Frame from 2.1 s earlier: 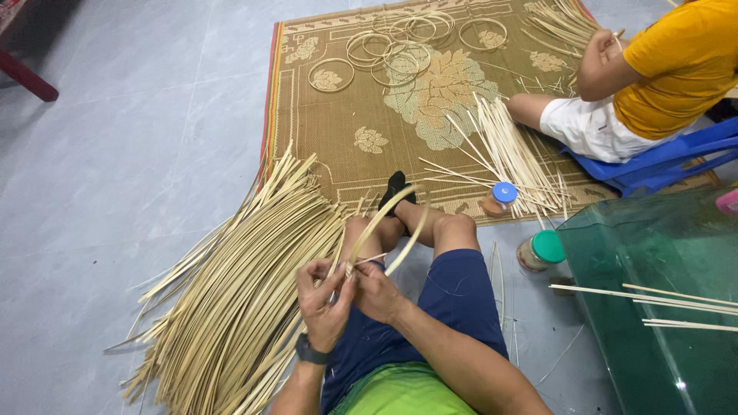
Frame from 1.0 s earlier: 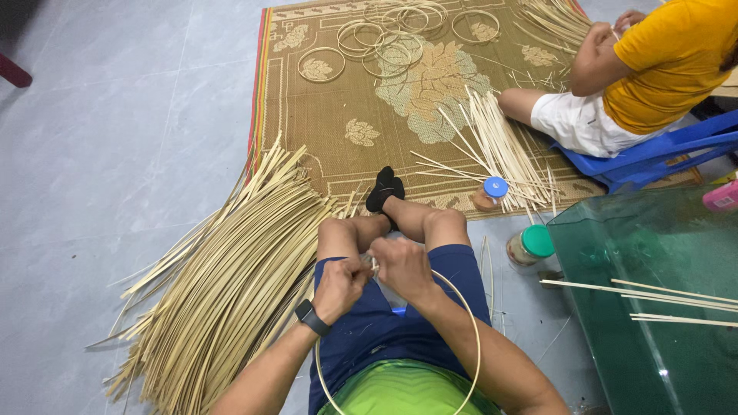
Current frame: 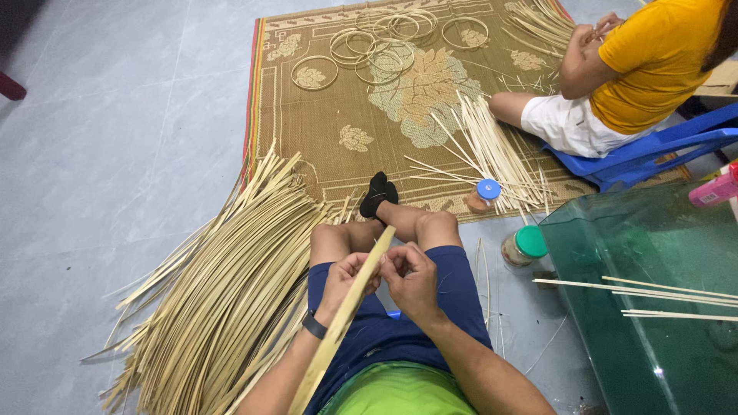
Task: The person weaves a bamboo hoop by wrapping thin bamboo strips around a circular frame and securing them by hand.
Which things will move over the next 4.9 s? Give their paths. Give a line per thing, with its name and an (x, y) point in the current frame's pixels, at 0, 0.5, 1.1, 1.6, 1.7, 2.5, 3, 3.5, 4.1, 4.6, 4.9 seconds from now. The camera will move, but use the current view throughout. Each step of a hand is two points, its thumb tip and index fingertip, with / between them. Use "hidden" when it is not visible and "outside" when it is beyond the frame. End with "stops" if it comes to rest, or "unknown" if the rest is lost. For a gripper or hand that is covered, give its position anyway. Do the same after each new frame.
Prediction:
bamboo hoop: (343, 320) (343, 324) (352, 327) (390, 256) (403, 266) (404, 253) (401, 284) (405, 305) (396, 265) (398, 208) (404, 262)
left hand: (373, 266)/(381, 263) (368, 260)/(370, 275) (369, 265)/(364, 285) (350, 246)/(355, 243) (377, 258)/(382, 248) (387, 249)/(384, 253) (365, 242)/(368, 245) (357, 208)/(358, 253) (344, 210)/(350, 230) (307, 195)/(317, 213) (359, 186)/(367, 198)
right hand: (380, 260)/(386, 261) (379, 266)/(379, 268) (375, 285)/(379, 283) (413, 257)/(403, 265) (395, 255)/(388, 269) (386, 241)/(392, 244) (381, 271)/(376, 233) (358, 257)/(377, 239) (425, 206)/(421, 202) (479, 188)/(447, 197) (454, 195)/(437, 214)

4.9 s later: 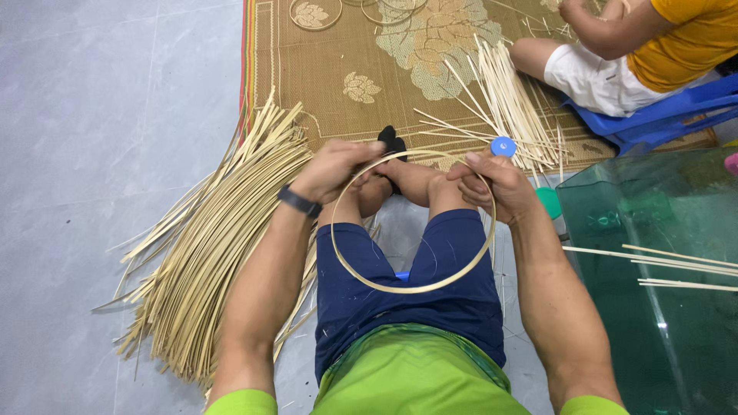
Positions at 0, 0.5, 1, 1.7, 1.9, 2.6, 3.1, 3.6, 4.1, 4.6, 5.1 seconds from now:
bamboo hoop: (413, 221) (416, 185) (408, 177) (387, 92) outside outside outside outside hidden hidden hidden
flat bamboo hoop strip: hidden hidden hidden hidden hidden (293, 233) (267, 223) (221, 179) (381, 250) (446, 243) (390, 238)
left hand: (370, 139)/(378, 153) (367, 127)/(357, 151) (347, 116)/(344, 141) (291, 222)/(294, 230) (300, 226)/(294, 227) (304, 257)/(283, 244) (265, 229)/(260, 237) (224, 198)/(223, 200) (340, 261)/(340, 264) (209, 228)/(198, 227) (390, 201)/(387, 214)
right hand: (477, 152)/(456, 173) (498, 141)/(493, 176) (497, 145)/(485, 174) (438, 155)/(430, 151) (434, 181)/(436, 174) (438, 208)/(444, 208) (438, 206)/(444, 205) (438, 205)/(442, 202) (607, 186)/(600, 179) (650, 189)/(681, 182) (427, 218)/(400, 214)

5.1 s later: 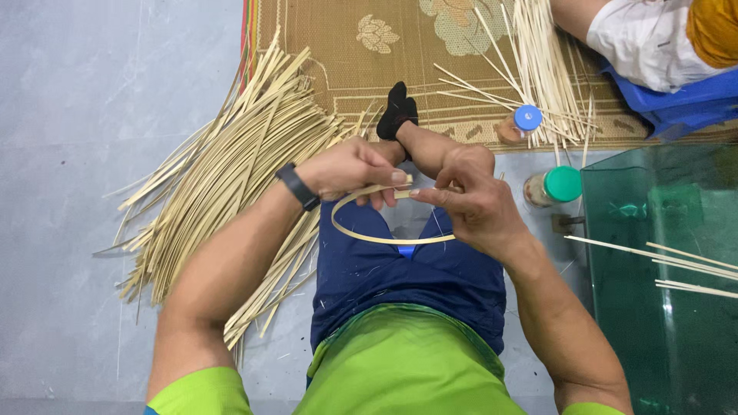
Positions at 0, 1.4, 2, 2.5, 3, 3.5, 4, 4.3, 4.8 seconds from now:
flat bamboo hoop strip: (398, 216) (439, 222) (428, 168) (461, 144) (494, 176) (452, 131) (249, 67) (395, 134) (419, 147)
thin bamboo binding strip: (692, 265) (692, 265) outside (629, 219) (612, 224) (563, 202) (446, 178) (379, 157) (421, 197)
left hand: (402, 173)/(398, 186) (408, 210)/(411, 220) (377, 178)/(386, 188) (435, 193)/(443, 190) (441, 206)/(450, 213) (429, 179)/(436, 169) (177, 97)/(194, 87) (395, 180)/(401, 176) (391, 172)/(399, 172)
right hand: (442, 197)/(412, 192) (479, 219)/(495, 209) (593, 217)/(589, 211) (451, 192)/(456, 189) (458, 179)/(453, 176) (438, 179)/(437, 181) (650, 228)/(648, 236) (468, 206)/(484, 181) (429, 219)/(428, 221)

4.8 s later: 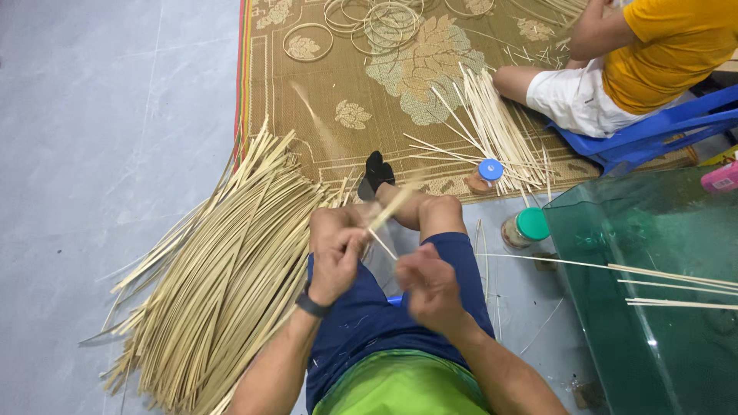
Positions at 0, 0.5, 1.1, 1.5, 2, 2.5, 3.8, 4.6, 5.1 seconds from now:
flat bamboo hoop strip: (386, 213) (414, 245) (379, 230) (380, 233) (371, 215) (378, 210) (312, 252) (375, 319) (387, 231)
thin bamboo binding strip: (384, 247) (385, 234) (376, 249) (373, 234) (364, 255) (356, 239) (337, 288) (340, 230) (355, 207)
left hand: (365, 237)/(372, 236) (396, 279)/(404, 276) (339, 233)/(348, 240) (379, 277)/(392, 270) (338, 239)/(349, 246) (364, 252)/(377, 248) (349, 265)/(354, 268) (372, 242)/(371, 257) (320, 207)/(319, 206)
right hand: (402, 271)/(401, 274) (377, 234)/(375, 240) (388, 258)/(388, 259) (373, 242)/(371, 239) (377, 292)/(373, 296) (375, 247)/(374, 240) (360, 255)/(357, 254) (379, 247)/(380, 241) (465, 202)/(455, 201)

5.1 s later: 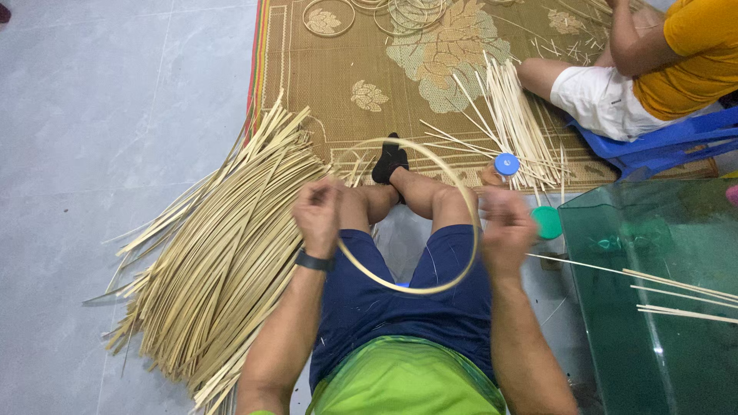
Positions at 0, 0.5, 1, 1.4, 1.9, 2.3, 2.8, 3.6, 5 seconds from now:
flat bamboo hoop strip: (404, 216) (422, 219) (366, 120) (331, 105) (366, 219) (420, 276) (418, 272) (409, 221) hidden
thin bamboo binding strip: (381, 190) (406, 288) (394, 265) (418, 212) (489, 188) (381, 236) (378, 230) (447, 133) (468, 193)
left hand: (336, 186)/(335, 184) (393, 213)/(399, 205) (387, 201)/(387, 195) (368, 191)/(369, 193) (316, 200)/(325, 195) (370, 194)/(391, 229) (365, 190)/(389, 216) (339, 177)/(354, 194) (263, 251)/(242, 245)
right hand: (494, 194)/(481, 192) (392, 259)/(402, 274) (392, 366)/(416, 362) (425, 299)/(439, 296) (483, 192)/(496, 183) (383, 229)/(408, 219) (384, 225)/(402, 222) (481, 174)/(464, 193) (456, 173)/(454, 181)

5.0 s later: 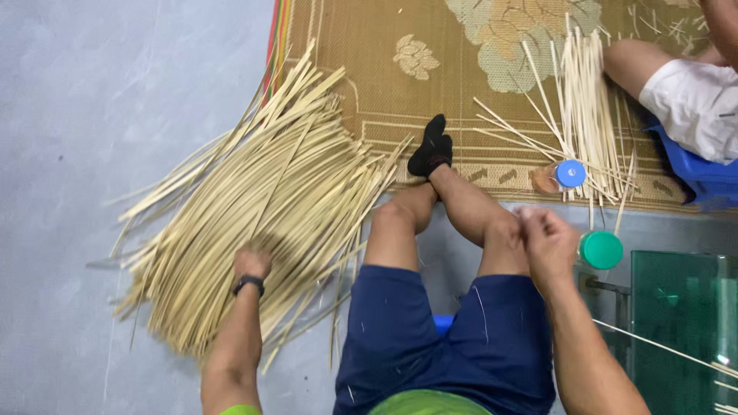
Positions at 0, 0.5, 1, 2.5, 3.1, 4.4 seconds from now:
thin bamboo binding strip: (536, 236) (508, 265) (635, 225) (632, 328) (486, 357) (457, 405)
flat bamboo hoop strip: (271, 202) (275, 204) (337, 259) (453, 343) (453, 324) (490, 325)
left hand: (272, 242)/(247, 232) (261, 242)/(254, 243) (327, 266)/(333, 262) (256, 259)/(279, 251) (480, 309)/(453, 318) (465, 332)/(451, 334)
right hand: (526, 209)/(519, 214) (498, 261)/(492, 275) (582, 224)/(556, 205) (671, 283)/(661, 293) (525, 338)/(489, 329) (540, 387)/(560, 355)

